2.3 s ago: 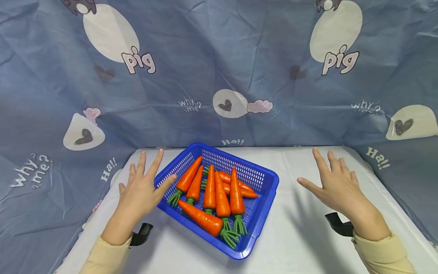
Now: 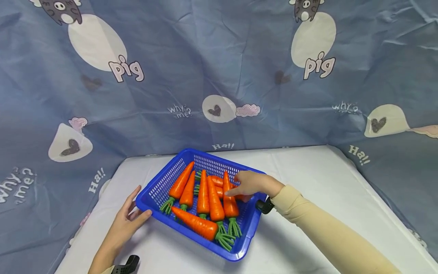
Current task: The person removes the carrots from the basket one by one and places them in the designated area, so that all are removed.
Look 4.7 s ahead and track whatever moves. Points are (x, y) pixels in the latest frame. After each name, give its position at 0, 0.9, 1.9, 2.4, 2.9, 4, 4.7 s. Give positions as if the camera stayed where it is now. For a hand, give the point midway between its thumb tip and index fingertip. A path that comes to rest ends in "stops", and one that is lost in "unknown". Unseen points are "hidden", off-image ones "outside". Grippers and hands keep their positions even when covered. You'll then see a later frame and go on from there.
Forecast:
orange toy carrot: (230, 202) (228, 202) (227, 193) (228, 188) (230, 181) (256, 165) (272, 167)
right hand: (225, 189) (220, 199) (219, 185) (221, 179) (224, 172) (249, 156) (264, 158)

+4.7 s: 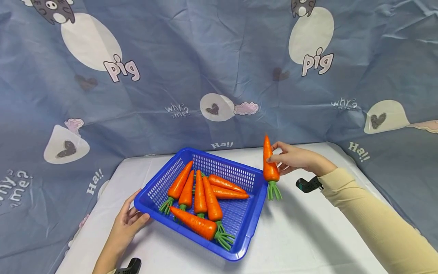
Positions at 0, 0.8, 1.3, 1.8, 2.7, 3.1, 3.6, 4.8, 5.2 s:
orange toy carrot: (270, 165) (277, 172) (280, 177) stops
right hand: (263, 157) (271, 165) (272, 171) (274, 174) (275, 174) (276, 175) (275, 175) (277, 172) (276, 161)

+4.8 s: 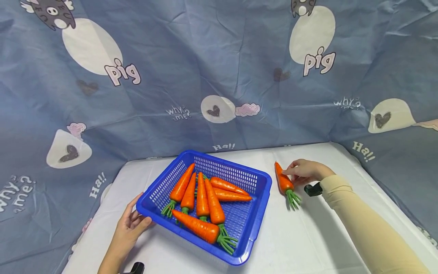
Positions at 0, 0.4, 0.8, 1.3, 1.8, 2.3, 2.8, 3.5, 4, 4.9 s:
orange toy carrot: (215, 207) (215, 207) (215, 207) (215, 207) (215, 207) (215, 207) (212, 210) (214, 207) (216, 195) (226, 182)
right hand: (280, 174) (279, 163) (258, 160) (231, 168) (213, 180) (206, 193) (202, 201) (202, 197) (206, 185) (216, 171)

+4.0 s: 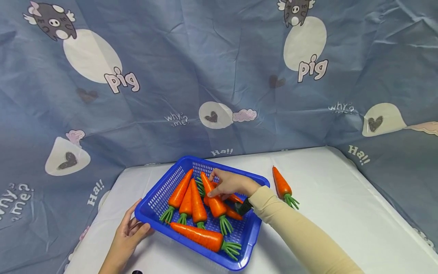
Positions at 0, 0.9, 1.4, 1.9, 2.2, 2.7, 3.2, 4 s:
orange toy carrot: (214, 199) (225, 187) (236, 175) (246, 169) (250, 166) (258, 164) (266, 163) (288, 166)
right hand: (205, 190) (215, 175) (227, 165) (237, 157) (242, 155) (249, 154) (258, 153) (279, 155)

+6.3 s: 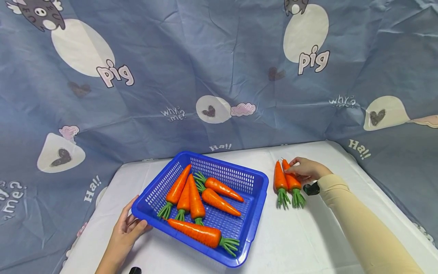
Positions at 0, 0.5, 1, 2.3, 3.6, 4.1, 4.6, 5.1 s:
right hand: (283, 170) (280, 170) (284, 169) (266, 154) (232, 162) (213, 169) (195, 179) (189, 186)

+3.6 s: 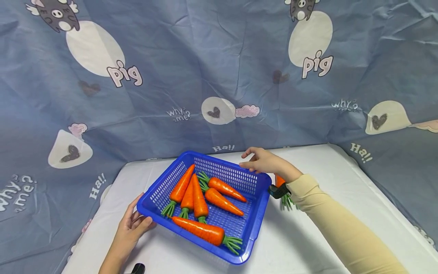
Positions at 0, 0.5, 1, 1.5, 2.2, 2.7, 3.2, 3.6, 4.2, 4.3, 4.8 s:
orange toy carrot: (199, 202) (199, 202) (199, 202) (199, 202) (199, 201) (199, 201) (198, 201) (197, 201) (196, 201) (197, 201) (196, 191)
right hand: (236, 162) (217, 169) (200, 178) (193, 185) (192, 187) (192, 189) (191, 189) (191, 190) (189, 194) (189, 195) (190, 186)

